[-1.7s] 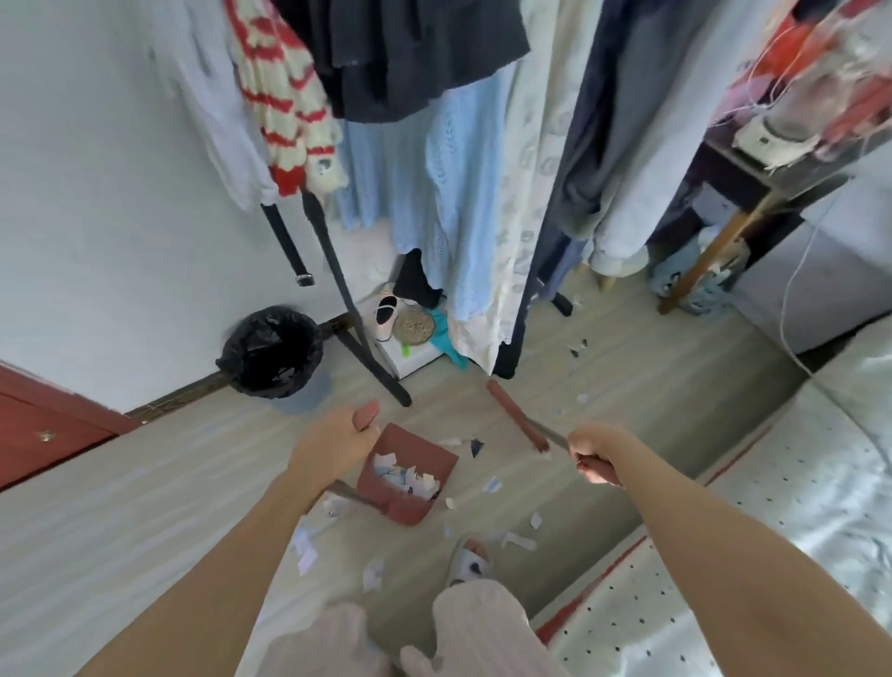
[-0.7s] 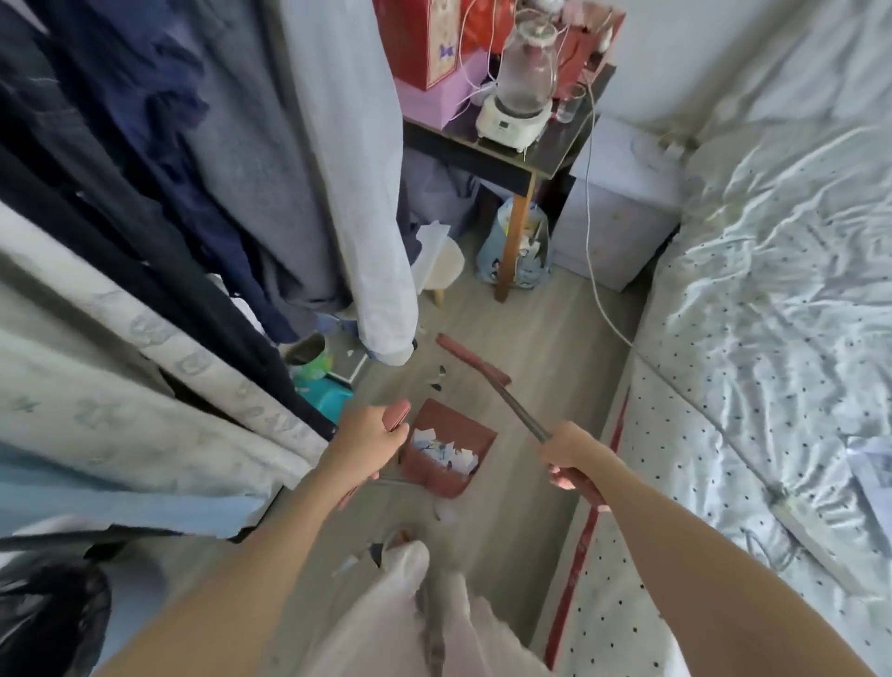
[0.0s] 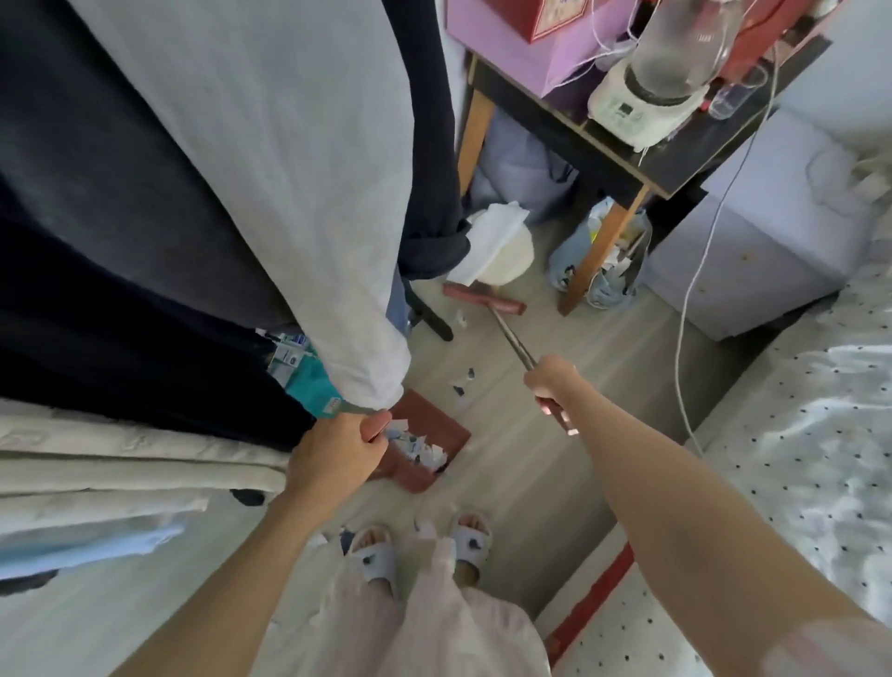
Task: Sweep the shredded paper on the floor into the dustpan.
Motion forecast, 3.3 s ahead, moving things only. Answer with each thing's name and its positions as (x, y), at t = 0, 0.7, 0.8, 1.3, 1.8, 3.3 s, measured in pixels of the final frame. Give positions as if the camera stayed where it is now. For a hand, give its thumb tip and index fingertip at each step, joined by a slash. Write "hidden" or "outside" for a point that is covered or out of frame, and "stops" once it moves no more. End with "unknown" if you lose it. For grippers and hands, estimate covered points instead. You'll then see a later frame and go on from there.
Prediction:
pink broom with metal handle: (511, 339) (524, 379) (530, 399) (581, 451) (661, 472) (384, 566)
pink long-handled dustpan: (417, 442) (430, 445) (433, 454) (455, 506) (483, 509) outside
bunch of shredded paper: (417, 447) (427, 448) (430, 457) (458, 516) (483, 510) outside
left hand: (378, 427)/(365, 446) (385, 436)/(378, 455) (390, 442)/(382, 462) (424, 468)/(412, 478) (418, 483)/(409, 506) outside
right hand: (539, 378)/(537, 390) (554, 432)/(554, 443) (569, 456)/(566, 464) (644, 498)/(636, 505) (657, 535)/(648, 550) (413, 610)/(398, 640)

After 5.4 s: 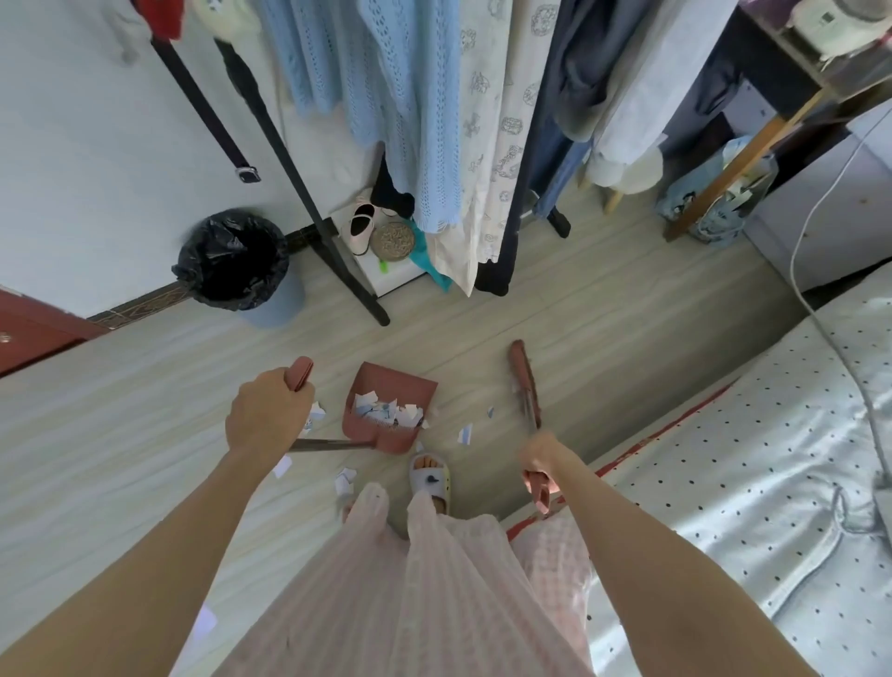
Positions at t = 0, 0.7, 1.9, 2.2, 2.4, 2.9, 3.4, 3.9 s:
pink broom with metal handle: (530, 402) (345, 467) (192, 446) (252, 415) (278, 434) (233, 539) (116, 615) (23, 591)
pink long-handled dustpan: (386, 410) (188, 502) (52, 571) (72, 571) (91, 582) (90, 662) outside outside
bunch of shredded paper: (387, 412) (191, 500) (51, 568) (71, 566) (89, 577) (89, 655) outside outside
pile of paper scraps: (453, 430) (314, 447) (228, 467) (217, 468) (217, 468) (217, 468) (167, 513) (75, 569)
left hand: (295, 386)/(291, 406) (132, 511)/(130, 537) outside (23, 665)/(38, 670) outside outside outside outside
right hand: (526, 464)/(525, 464) (396, 480)/(381, 492) (239, 436)/(231, 446) (309, 421)/(286, 433) (320, 454)/(309, 477) (267, 567)/(263, 592) (148, 618)/(119, 640) (68, 554)/(40, 575)

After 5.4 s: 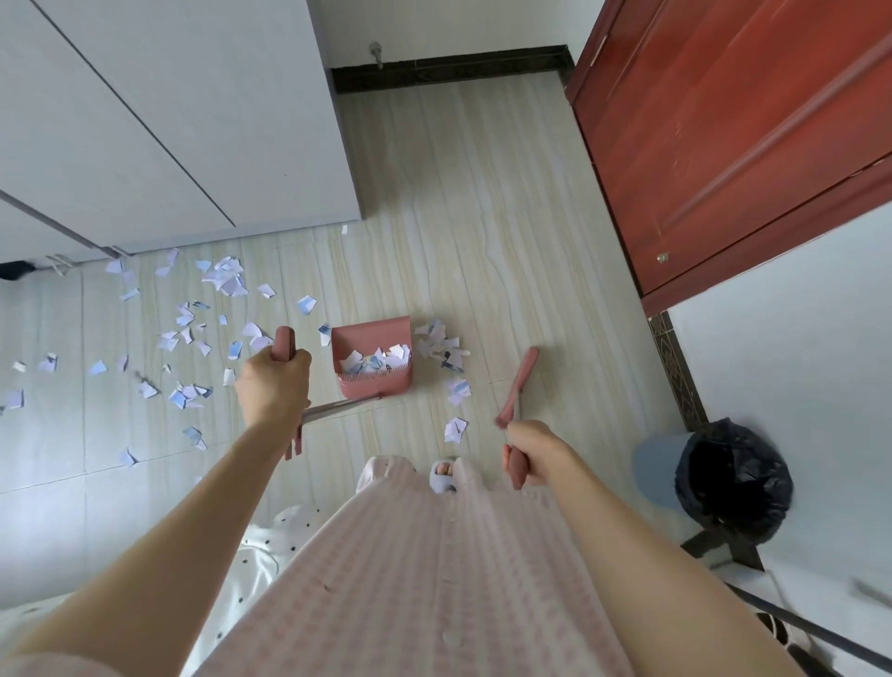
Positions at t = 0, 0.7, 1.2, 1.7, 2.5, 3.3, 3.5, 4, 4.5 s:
pink broom with metal handle: (516, 405) (398, 390) (342, 341) (374, 359) (417, 287) (444, 282) (451, 275) (462, 302) (430, 352)
pink long-handled dustpan: (371, 360) (260, 391) (200, 405) (248, 408) (332, 398) (347, 351) (355, 346) (363, 347) (361, 369)
bunch of shredded paper: (374, 362) (263, 390) (204, 406) (249, 407) (331, 403) (344, 358) (357, 362) (365, 362) (369, 364)
pile of paper scraps: (442, 348) (408, 340) (412, 320) (412, 320) (412, 320) (412, 320) (412, 320) (412, 320) (382, 368)
left hand: (295, 359)/(296, 372) (195, 394)/(195, 411) (155, 411)/(158, 429) (193, 411)/(201, 424) (286, 371)/(283, 403) (346, 351)/(333, 375) (339, 344)/(331, 369) (346, 342)/(337, 367) (331, 339)/(324, 368)
right hand: (515, 441)/(508, 447) (423, 415)/(408, 406) (378, 388)/(368, 404) (425, 369)/(424, 382) (462, 305)/(470, 324) (491, 317)/(493, 319) (500, 319)/(501, 323) (495, 335)/(497, 339) (497, 366)/(494, 375)

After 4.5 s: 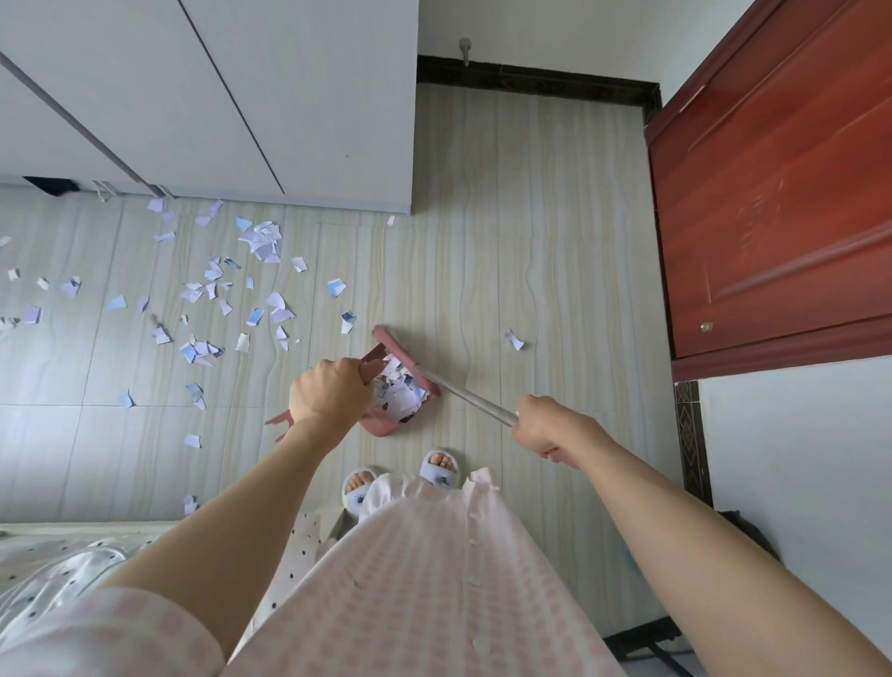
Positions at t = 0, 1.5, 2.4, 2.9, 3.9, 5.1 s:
pink broom with metal handle: (464, 395) (453, 397) (411, 402) (429, 389) (407, 408) (791, 510)
pink long-handled dustpan: (389, 396) (387, 396) (338, 416) (342, 422) (341, 435) (646, 373)
bunch of shredded paper: (399, 394) (389, 400) (341, 415) (345, 423) (347, 432) (664, 366)
left hand: (367, 360)/(351, 386) (364, 368)/(348, 395) (301, 392)/(298, 414) (306, 392)/(302, 420) (310, 403)/(305, 432) (667, 298)/(646, 320)
right hand: (531, 430)/(526, 436) (515, 424)/(520, 434) (481, 421)/(486, 427) (501, 411)/(507, 413) (480, 427)/(490, 440) outside/(877, 460)

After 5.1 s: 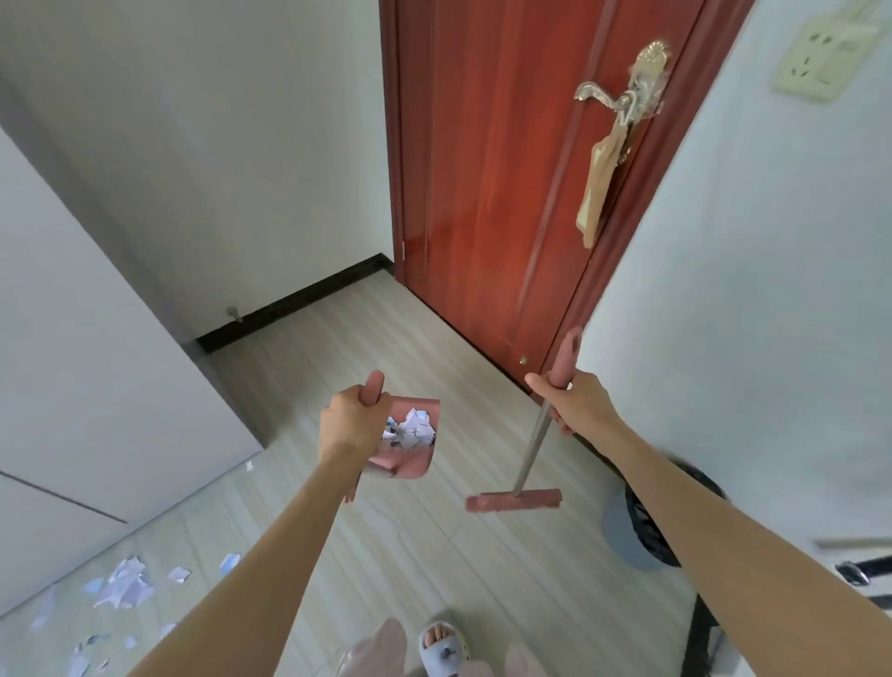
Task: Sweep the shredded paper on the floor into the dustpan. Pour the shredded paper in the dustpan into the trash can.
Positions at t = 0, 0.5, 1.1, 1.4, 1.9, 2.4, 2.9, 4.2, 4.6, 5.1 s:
pink broom with metal handle: (532, 447) (717, 583) outside outside outside (866, 661) outside (881, 675) (891, 662) (795, 558)
pink long-handled dustpan: (403, 441) (586, 462) outside outside (810, 544) (809, 548) (827, 527) (801, 546) (852, 516) (716, 560)
bunch of shredded paper: (408, 430) (609, 459) outside outside (829, 539) (820, 543) (838, 559) hidden (799, 591) (799, 591)
left hand: (380, 397)/(376, 416) (534, 387)/(528, 410) (748, 444)/(740, 469) (700, 451)/(710, 475) (609, 464)/(638, 486) (638, 495)/(665, 516) (621, 510)/(636, 501) (584, 508)/(608, 506) (627, 426)/(641, 437) (679, 343)/(682, 342)
right hand: (528, 377)/(540, 390) (784, 450)/(793, 473) outside outside outside outside outside outside outside (807, 403)/(840, 430)

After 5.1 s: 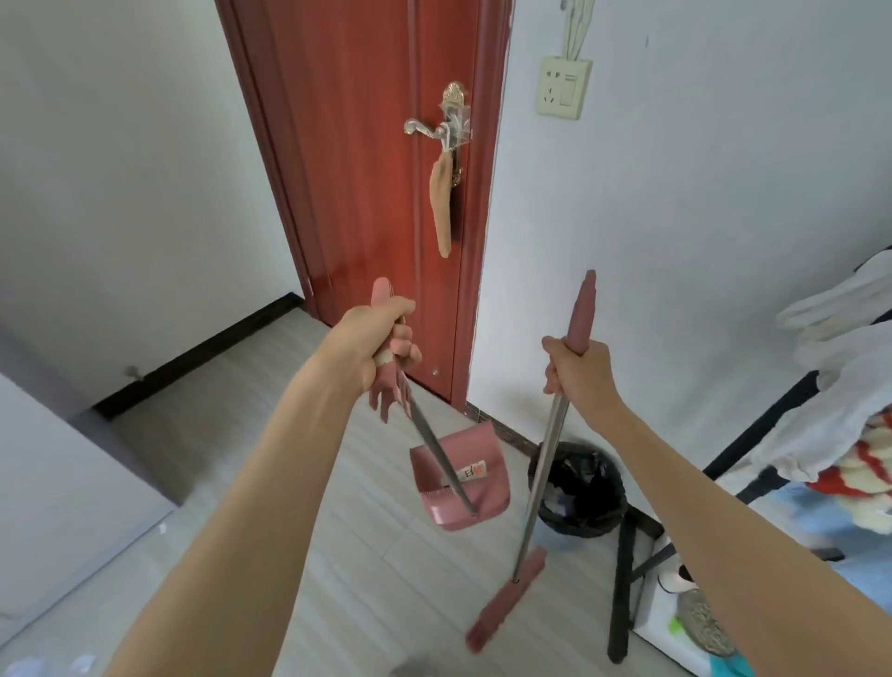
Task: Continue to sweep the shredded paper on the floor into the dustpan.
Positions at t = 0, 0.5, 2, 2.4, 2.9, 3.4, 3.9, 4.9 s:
pink broom with metal handle: (545, 468) (353, 478) (16, 506) outside outside outside outside outside
pink long-handled dustpan: (457, 475) (169, 594) outside outside outside outside outside outside
left hand: (416, 310)/(406, 308) (149, 453)/(141, 456) outside outside outside outside outside unknown
right hand: (545, 346)/(556, 360) (335, 404)/(346, 416) (53, 494)/(33, 499) outside outside outside outside outside

